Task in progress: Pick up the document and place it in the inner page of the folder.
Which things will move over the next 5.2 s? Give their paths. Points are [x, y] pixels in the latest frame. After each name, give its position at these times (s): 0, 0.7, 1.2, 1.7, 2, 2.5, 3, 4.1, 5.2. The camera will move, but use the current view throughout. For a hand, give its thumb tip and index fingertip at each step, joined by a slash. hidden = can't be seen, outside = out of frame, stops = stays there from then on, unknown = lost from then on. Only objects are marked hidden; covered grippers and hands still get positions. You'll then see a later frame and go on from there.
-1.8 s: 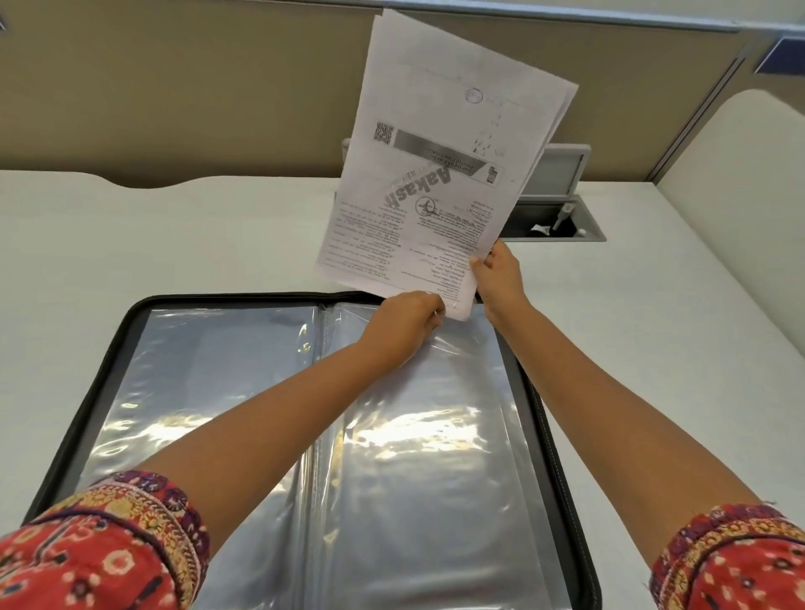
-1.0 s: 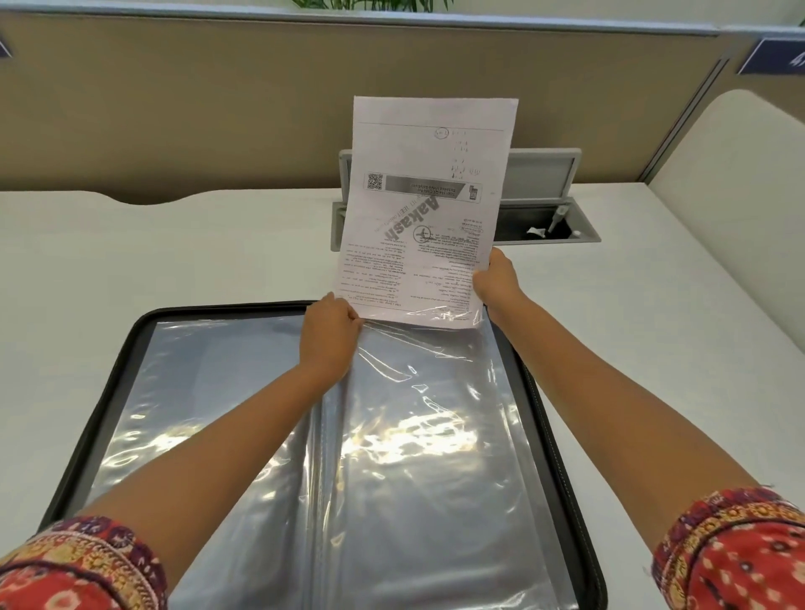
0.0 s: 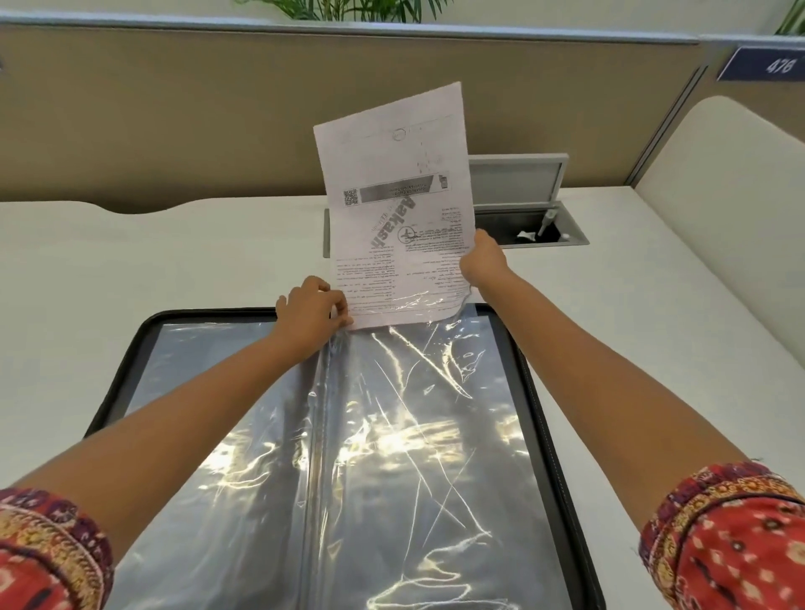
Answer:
printed paper document: [399, 214] [404, 276] [401, 293] [389, 280] [388, 284] [388, 298] [391, 313] [388, 335] [389, 402]
left hand: [349, 317]/[339, 316] [356, 310]/[352, 312] [335, 297]/[326, 291] [328, 295]/[327, 289] [327, 297]/[325, 287] [333, 297]/[333, 293] [336, 301]/[335, 293] [319, 301]/[329, 287] [316, 313]/[333, 297]
right hand: [459, 252]/[458, 242] [458, 310]/[453, 295] [464, 311]/[459, 321] [455, 275]/[459, 294] [461, 295]/[464, 304] [464, 275]/[466, 262] [461, 292]/[455, 276] [422, 260]/[384, 254] [416, 309]/[389, 319]

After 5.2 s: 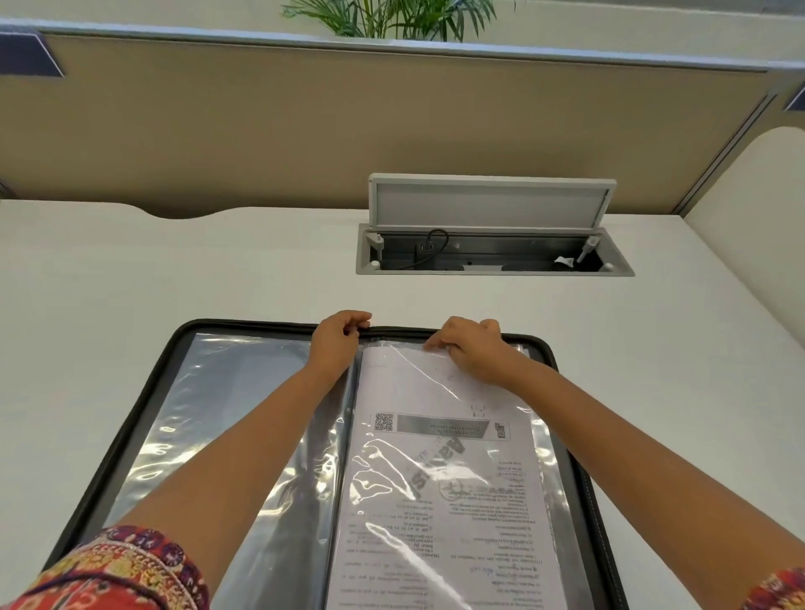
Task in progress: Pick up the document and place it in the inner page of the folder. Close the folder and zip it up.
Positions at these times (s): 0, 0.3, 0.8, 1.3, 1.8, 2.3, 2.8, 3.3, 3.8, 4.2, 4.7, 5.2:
printed paper document: [445, 472] [444, 489] [451, 493] [446, 440] stops
maroon and black zip folder: [342, 478] [342, 478] [342, 478] [342, 478] [344, 474] [346, 434] [350, 425] [350, 430] [351, 425] [348, 442] [361, 485] [445, 493]
left hand: [346, 333]/[364, 317] [347, 333]/[365, 317] [341, 333]/[359, 324] [292, 408]/[308, 393] [313, 555]/[313, 510] [324, 497]/[322, 450] [325, 483]/[321, 437] [278, 469]/[272, 429] [102, 486]/[84, 477] [74, 456]/[73, 489] [60, 384]/[144, 407] [284, 534]/[334, 444]
right hand: [451, 336]/[421, 345] [425, 359]/[425, 361] [435, 347]/[444, 335] [494, 377]/[498, 358] outside/[511, 552] [503, 544]/[494, 485] [526, 509]/[520, 476] [530, 509]/[520, 483] [526, 504]/[519, 481] [525, 505]/[518, 486] [531, 507]/[519, 499] [530, 497]/[522, 489]

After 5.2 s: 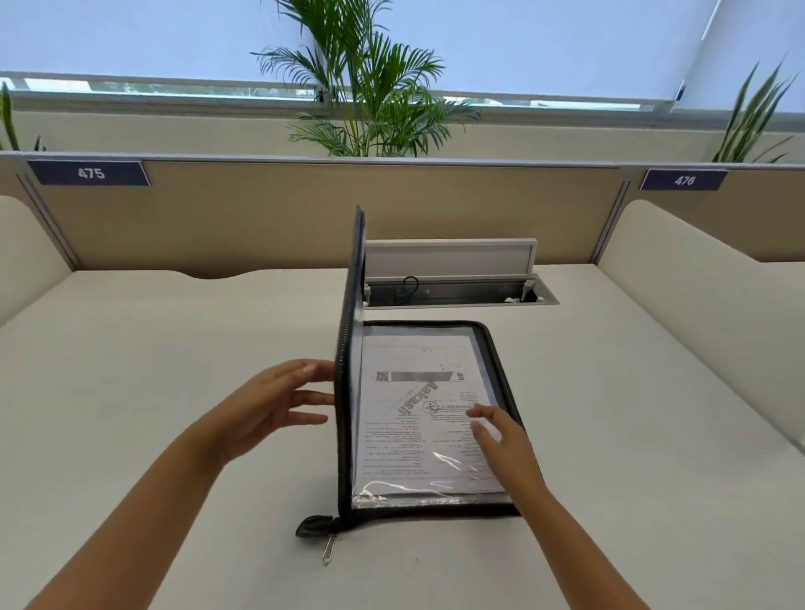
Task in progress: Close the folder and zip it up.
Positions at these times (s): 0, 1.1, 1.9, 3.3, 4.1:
maroon and black zip folder: [409, 400] [439, 407] stops
left hand: [322, 371]/[341, 366] [326, 524]/[330, 498] [329, 528]/[314, 525] [318, 504]/[305, 517] [318, 502]/[303, 516]
right hand: [471, 422]/[463, 414] [546, 427]/[539, 430] [338, 564]/[356, 534] [398, 541]/[415, 538] [493, 538]/[511, 543]

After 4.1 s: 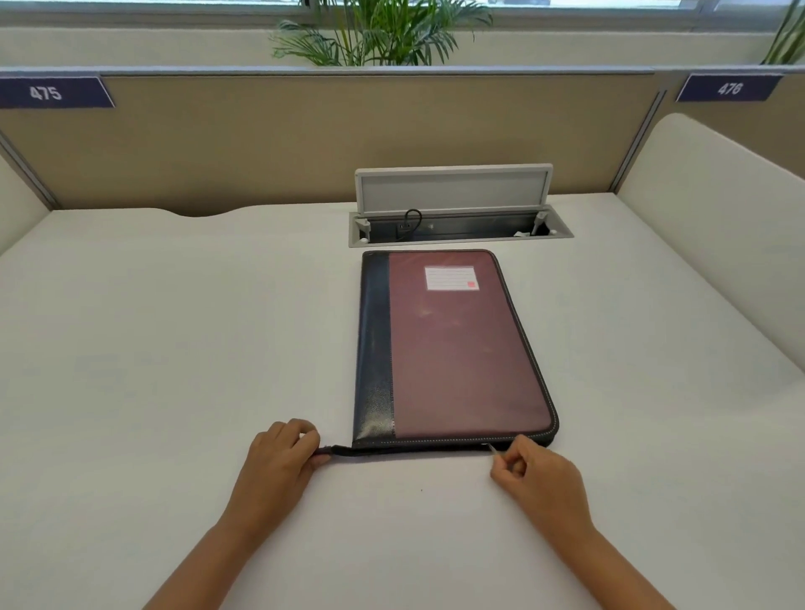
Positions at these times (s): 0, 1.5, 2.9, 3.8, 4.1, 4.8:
maroon and black zip folder: [444, 345] [408, 374] [409, 375] [408, 380] [412, 384] [417, 387]
left hand: [322, 439]/[309, 452] [258, 519]/[256, 526] [390, 403]/[380, 389] [395, 413]/[383, 390] [395, 404]/[384, 389] [394, 401]/[384, 383]
right hand: [497, 469]/[515, 475] [512, 478]/[520, 477] [505, 406]/[517, 411] [479, 308]/[491, 314] [472, 288]/[484, 291] [468, 263]/[469, 261]

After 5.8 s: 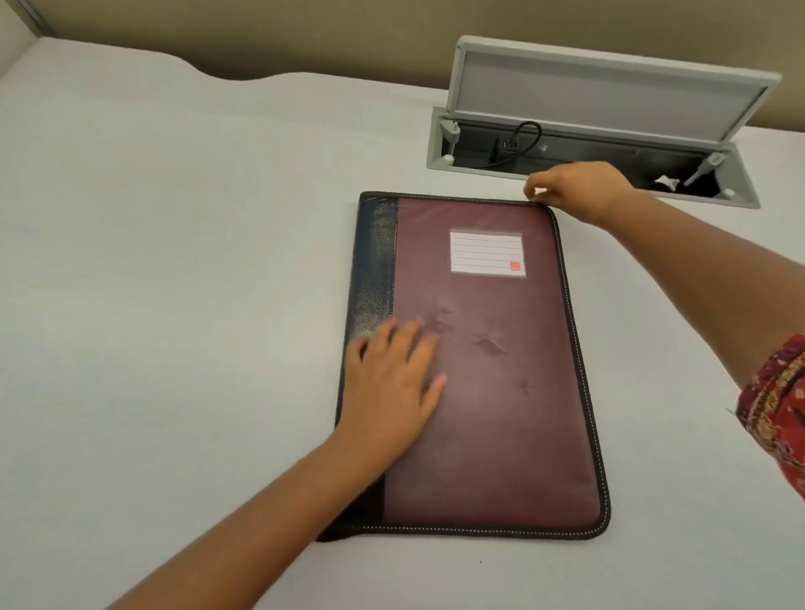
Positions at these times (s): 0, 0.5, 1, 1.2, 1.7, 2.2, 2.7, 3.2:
maroon and black zip folder: [465, 352] [442, 375] [445, 370] [446, 369] [444, 367] [449, 375] [464, 383] [472, 358]
left hand: [438, 374]/[427, 340] [425, 305]/[411, 259] [441, 314]/[415, 261] [441, 315]/[415, 262] [438, 313]/[411, 263] [371, 395]/[363, 330] [420, 456]/[400, 359] [436, 415]/[409, 390]
right hand: [535, 195]/[534, 193] [578, 250]/[572, 250] [491, 207]/[493, 204] [444, 187]/[451, 182] [430, 197]/[429, 171] [487, 455]/[507, 391] [524, 462]/[521, 389] [542, 424]/[537, 349]

